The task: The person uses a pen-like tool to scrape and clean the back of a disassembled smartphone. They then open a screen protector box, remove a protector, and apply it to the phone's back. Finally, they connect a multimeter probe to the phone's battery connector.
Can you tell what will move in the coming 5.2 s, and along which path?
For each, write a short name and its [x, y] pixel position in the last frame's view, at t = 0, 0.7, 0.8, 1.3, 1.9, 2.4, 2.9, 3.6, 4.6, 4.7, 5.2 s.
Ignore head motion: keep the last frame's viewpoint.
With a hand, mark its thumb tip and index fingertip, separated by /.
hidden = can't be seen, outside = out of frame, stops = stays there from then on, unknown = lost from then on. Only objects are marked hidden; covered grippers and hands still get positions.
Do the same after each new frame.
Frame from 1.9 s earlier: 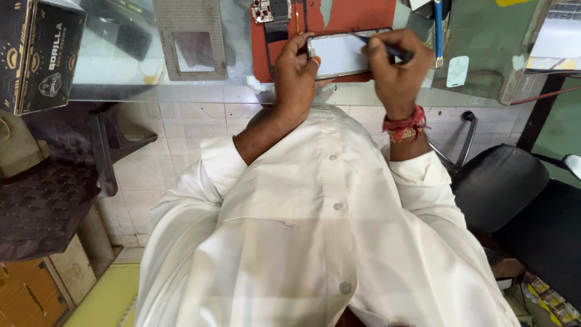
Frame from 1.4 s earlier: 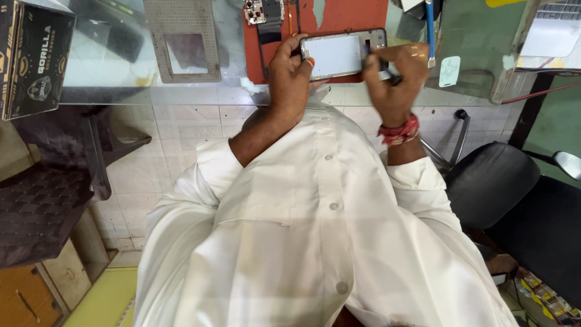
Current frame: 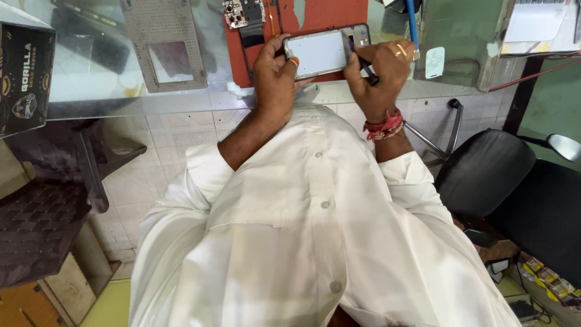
blue and black screwdriver: [362, 63] [357, 57] [351, 61] [344, 61] [354, 63] [348, 64] [372, 55] [374, 62] [379, 61] [377, 61] [370, 66]
right hand: [346, 56]/[352, 57] [346, 52]/[351, 50] [342, 54]/[347, 53] [336, 57]/[342, 60] [341, 54]/[347, 56] [341, 55]/[347, 56] [360, 48]/[364, 44] [357, 50]/[362, 50] [361, 49]/[365, 46] [365, 52]/[368, 51] [358, 53]/[361, 52]

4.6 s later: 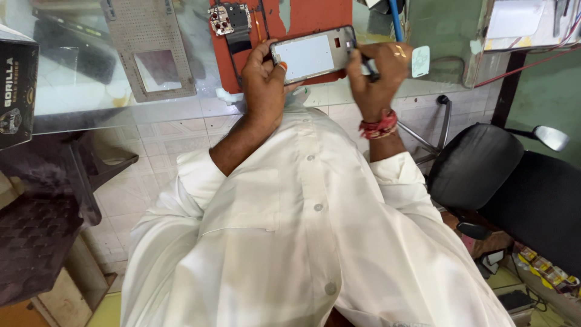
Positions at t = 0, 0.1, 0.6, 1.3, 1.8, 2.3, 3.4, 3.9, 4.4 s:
disassembled smartphone chassis: [314, 55] [313, 53] [314, 53] [313, 53] [314, 54] [312, 53] [322, 60] [303, 57] [295, 58]
blue and black screwdriver: [365, 62] [363, 61] [355, 66] [351, 68] [357, 64] [338, 66] [343, 45] [369, 49] [364, 51]
left hand: [283, 63]/[277, 38] [282, 63]/[276, 38] [284, 63]/[277, 38] [282, 63]/[275, 38] [282, 64]/[275, 40] [283, 64]/[276, 39] [289, 64]/[291, 33] [263, 57]/[261, 25] [242, 52]/[250, 10]
right hand: [346, 50]/[350, 47] [350, 53]/[353, 52] [344, 54]/[346, 53] [340, 58]/[344, 57] [338, 55]/[342, 53] [337, 62]/[340, 58] [322, 46]/[328, 29] [355, 31]/[353, 30] [336, 46]/[337, 52]

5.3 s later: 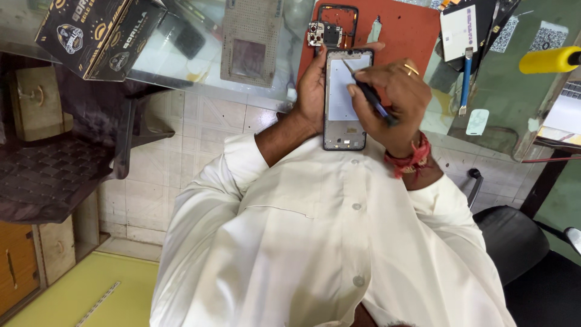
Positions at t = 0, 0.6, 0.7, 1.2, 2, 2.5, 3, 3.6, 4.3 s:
disassembled smartphone chassis: [348, 99] [339, 98] [339, 90] [346, 81] [332, 50] [315, 46] [314, 57] [225, 56] [319, 35]
blue and black screwdriver: [370, 94] [354, 145] [355, 156] [379, 148] [385, 90] [404, 80] [405, 62] [382, 43] [443, 82]
left hand: [321, 43]/[375, 47] [318, 42]/[368, 49] [320, 40]/[369, 47] [356, 50]/[367, 64] [299, 24]/[328, 16] [261, 16]/[322, 11] [263, 49]/[309, 3] [180, 26]/[208, 18] [260, 81]/[249, 48]
right hand: [355, 86]/[364, 79] [338, 130]/[331, 117] [324, 148]/[325, 141] [345, 149]/[344, 140] [344, 101]/[358, 85] [379, 69]/[368, 75] [381, 60]/[387, 54] [336, 70]/[347, 70] [297, 62]/[335, 39]

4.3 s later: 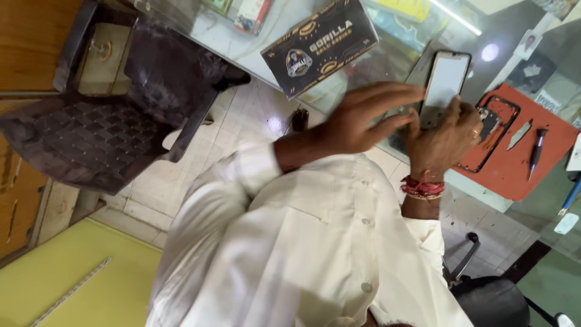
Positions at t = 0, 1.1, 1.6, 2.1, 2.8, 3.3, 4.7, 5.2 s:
black Gorilla cardboard box: [320, 47] [328, 63] [323, 60] [327, 55] [323, 35] [345, 37] [289, 21] [289, 21]
black printed packaging sleeve: hidden [330, 85] [319, 85] [324, 73] [374, 80] [464, 116] [491, 84] [401, 61]
black replacement screen with flex cable: hidden hidden hidden hidden hidden hidden [425, 129] [462, 136]
left hand: [397, 116]/[403, 87] [273, 38]/[271, 39] [295, 57]/[284, 12] [278, 50]/[280, 11] [284, 70]/[277, 41] [325, 72]/[356, 32] [379, 76]/[397, 31] [366, 62]/[353, 55]
right hand: [408, 106]/[453, 96] [353, 81]/[387, 33] [342, 83]/[337, 72] [379, 60]/[381, 54] [394, 84]/[386, 73] [460, 132]/[458, 117] [444, 150]/[445, 134] [472, 151]/[485, 154]

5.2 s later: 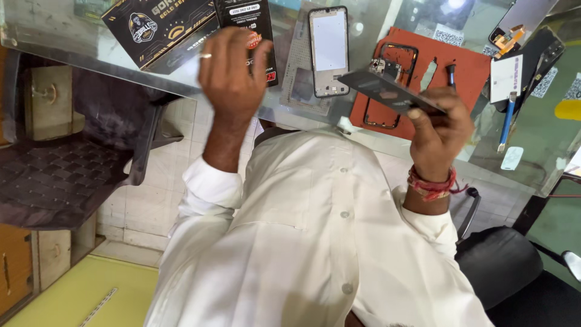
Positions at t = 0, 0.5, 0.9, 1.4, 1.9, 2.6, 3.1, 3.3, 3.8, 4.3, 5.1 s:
disassembled smartphone chassis: [329, 52] [329, 52] [329, 52] [281, 36] [283, 33] [353, 26] [387, 17] [406, 25] [434, 65] [440, 72] [404, 70]
black printed packaging sleeve: [250, 38] [260, 48] stops
black replacement screen with flex cable: [392, 94] [379, 122] [396, 101] [449, 107] [436, 112] [435, 115] [446, 122] [448, 118] [445, 87] [461, 94] [400, 66]
left hand: [266, 43]/[251, 39] [352, 148]/[367, 103] [370, 140]/[378, 95] [300, 31]/[257, 11] [280, 10]/outside [319, 2]/outside [351, 3]/outside [373, 31]/outside [402, 100]/[435, 29] [415, 110]/[440, 38] [374, 51]/[414, 25]
right hand: [407, 107]/[421, 107] [401, 120]/[410, 121] [380, 131]/[413, 79] [431, 136]/[470, 74] [415, 138]/[455, 78] [398, 128]/[462, 95] [407, 130]/[479, 104] [409, 127]/[482, 99] [414, 115]/[485, 73] [433, 118]/[483, 78] [451, 97]/[455, 77]

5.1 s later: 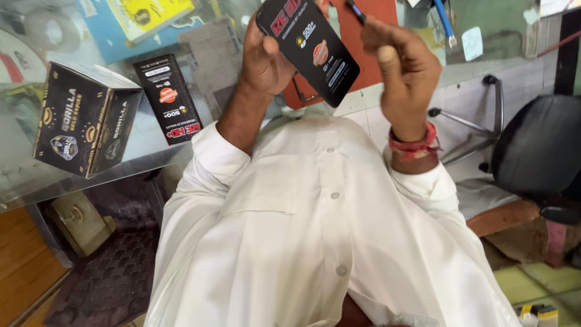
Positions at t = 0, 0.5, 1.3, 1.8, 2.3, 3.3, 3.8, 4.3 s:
disassembled smartphone chassis: [303, 55] [312, 51] [320, 47] [306, 45] [303, 45] [299, 38] [301, 39] [294, 34]
black replacement screen with flex cable: [309, 47] [315, 49] [324, 43] hidden hidden hidden hidden hidden
left hand: [270, 50]/[305, 1] [271, 64]/outside [286, 19]/outside [266, 64]/outside [252, 62]/outside [259, 58]/outside [260, 64]/outside [262, 62]/outside
right hand: [373, 51]/[371, 27] [353, 79]/[343, 66] [349, 83]/[353, 72] [331, 82]/[348, 65] [305, 66]/[318, 60] [308, 62]/[300, 50] [305, 64]/[298, 54] [301, 64]/[297, 55]

